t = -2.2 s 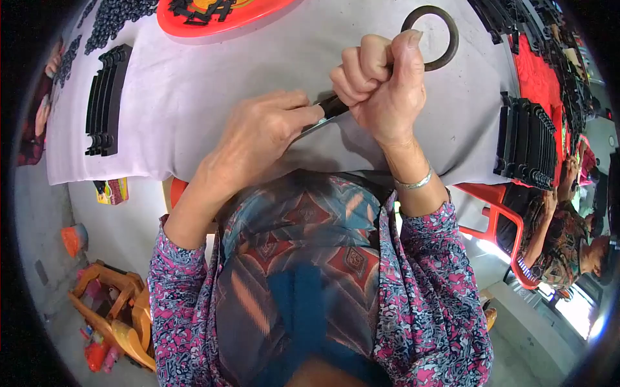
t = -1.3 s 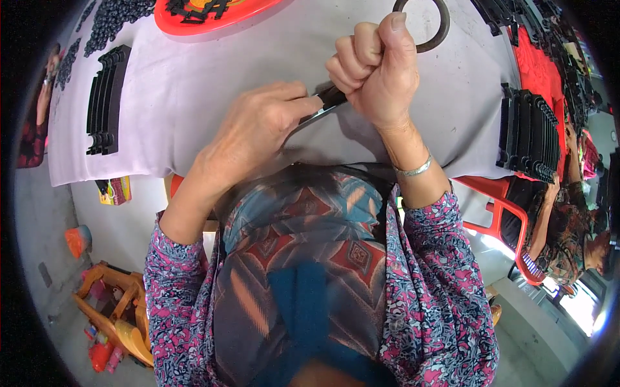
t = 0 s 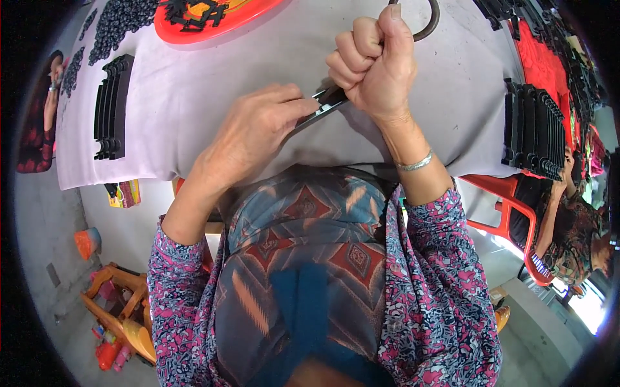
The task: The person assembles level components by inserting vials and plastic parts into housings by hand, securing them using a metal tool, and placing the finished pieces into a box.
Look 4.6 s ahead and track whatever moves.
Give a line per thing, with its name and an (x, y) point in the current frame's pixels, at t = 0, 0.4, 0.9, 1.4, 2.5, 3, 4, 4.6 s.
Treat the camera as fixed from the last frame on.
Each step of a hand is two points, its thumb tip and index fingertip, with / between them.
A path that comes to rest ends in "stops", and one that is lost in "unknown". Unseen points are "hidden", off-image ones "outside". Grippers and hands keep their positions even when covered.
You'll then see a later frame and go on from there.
metal rod tool with ring handle: (378, 50) (370, 55) (387, 55) (392, 61) (386, 65) (397, 63) (389, 61) (387, 58)
left hand: (297, 118)/(310, 107) (298, 118)/(315, 103) (308, 110)/(303, 98) (310, 110)/(313, 95) (313, 108)/(320, 94) stops
right hand: (392, 8)/(376, 59) (372, 14)/(366, 68) (413, 11)/(395, 57) (423, 19)/(402, 61) (408, 21)/(392, 63) (435, 19)/(403, 66) (415, 16)/(394, 64) (410, 12)/(393, 58)

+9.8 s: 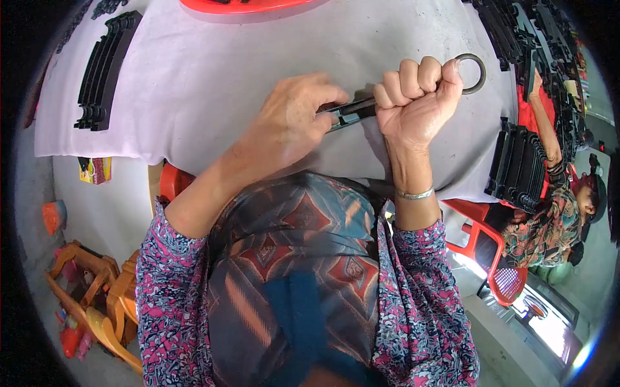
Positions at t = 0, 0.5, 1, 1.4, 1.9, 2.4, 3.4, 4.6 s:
metal rod tool with ring handle: (418, 90) (418, 90) (415, 88) (410, 82) (459, 98) (461, 106) (422, 95) (414, 93)
black plastic level housing: (336, 118) (336, 118) (332, 118) (329, 113) (334, 118) (324, 109) (328, 119) (322, 124)
left hand: (329, 115)/(339, 99) (327, 115)/(337, 99) (326, 111)/(340, 96) (324, 109)/(338, 95) (334, 130)/(341, 104) (300, 138)/(325, 137) (308, 158)/(324, 127) (303, 149)/(325, 131)
right hand: (457, 59)/(427, 92) (457, 59)/(427, 91) (448, 55)/(422, 87) (440, 52)/(415, 83) (501, 83)/(471, 105) (502, 89)/(477, 111) (469, 72)/(430, 100) (457, 65)/(422, 98)

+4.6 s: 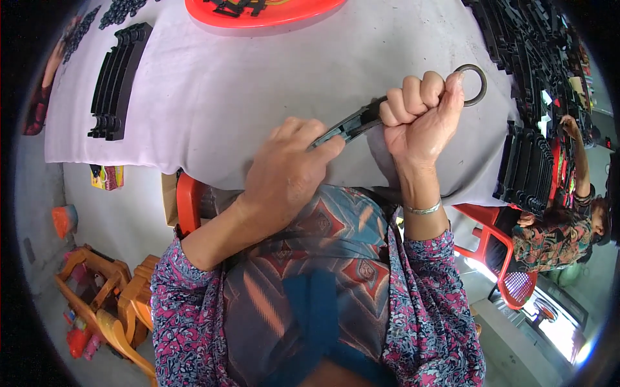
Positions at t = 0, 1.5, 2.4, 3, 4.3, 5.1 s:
metal rod tool with ring handle: (422, 103) hidden (419, 100) (416, 94) (427, 110) (443, 105)
black plastic level housing: (335, 134) (337, 134) (335, 132) (336, 131) (125, 110) hidden
left hand: (317, 159)/(337, 142) (322, 160)/(336, 143) (320, 158)/(334, 140) (319, 155)/(334, 140) (150, 88)/(146, 86) (144, 55)/(123, 39)

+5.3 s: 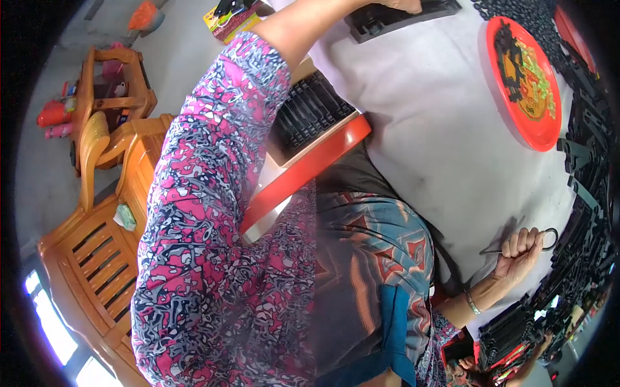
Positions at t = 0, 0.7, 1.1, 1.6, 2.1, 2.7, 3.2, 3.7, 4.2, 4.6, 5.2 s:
metal rod tool with ring handle: (520, 247) (527, 245) (530, 251) (533, 219) (527, 211) (525, 213) (523, 207) (527, 211) (527, 214) (525, 219) (533, 214)
stack of black level housings: (402, 16) (415, 7) outside (279, 97) (323, 107) (320, 116) (318, 97) (332, 95) (321, 96) stops
left hand: (421, 6)/outside (424, 12)/outside outside (278, 88)/(272, 89) (328, 97)/(326, 99) (339, 95)/(334, 98) (331, 95)/(325, 99) (324, 95)/(320, 100) (337, 103)/(330, 108) (348, 102)/(340, 108) (336, 141)/(332, 141)
right hand: (543, 234)/(528, 249) (551, 225)/(538, 243) (555, 229)/(542, 246) (544, 196)/(535, 222) (527, 198)/(519, 216) (522, 209)/(517, 225) (523, 204)/(521, 216) (527, 206)/(527, 213) (527, 213)/(521, 230) (523, 216)/(516, 234) (532, 200)/(528, 217)

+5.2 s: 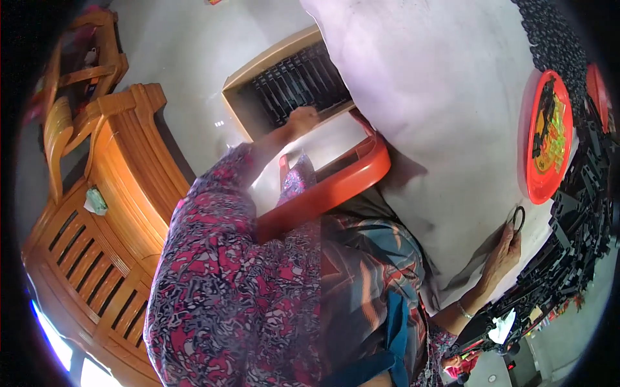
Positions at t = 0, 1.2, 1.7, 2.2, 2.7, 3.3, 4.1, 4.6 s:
metal rod tool with ring handle: (512, 235) (511, 249) (502, 253) (502, 253) (502, 253) (502, 253) (502, 247) (503, 245)
black plastic level housing: hidden (556, 168) (556, 168) (551, 160) (557, 192) (488, 214) stops
left hand: (303, 120)/(298, 119) (391, 10)/outside (486, 190)/(492, 185) (476, 193)/(484, 189) (478, 196)/(488, 191) (460, 188)/(484, 174) (459, 186)/(480, 176) (460, 186)/(479, 175)
right hand: (510, 214)/(502, 224) (505, 226)/(501, 231) (502, 228)/(505, 231) (545, 147)/(536, 159) (551, 190)/(547, 190) (474, 226)/(489, 218) (513, 241)/(495, 247) (513, 230)/(495, 240)

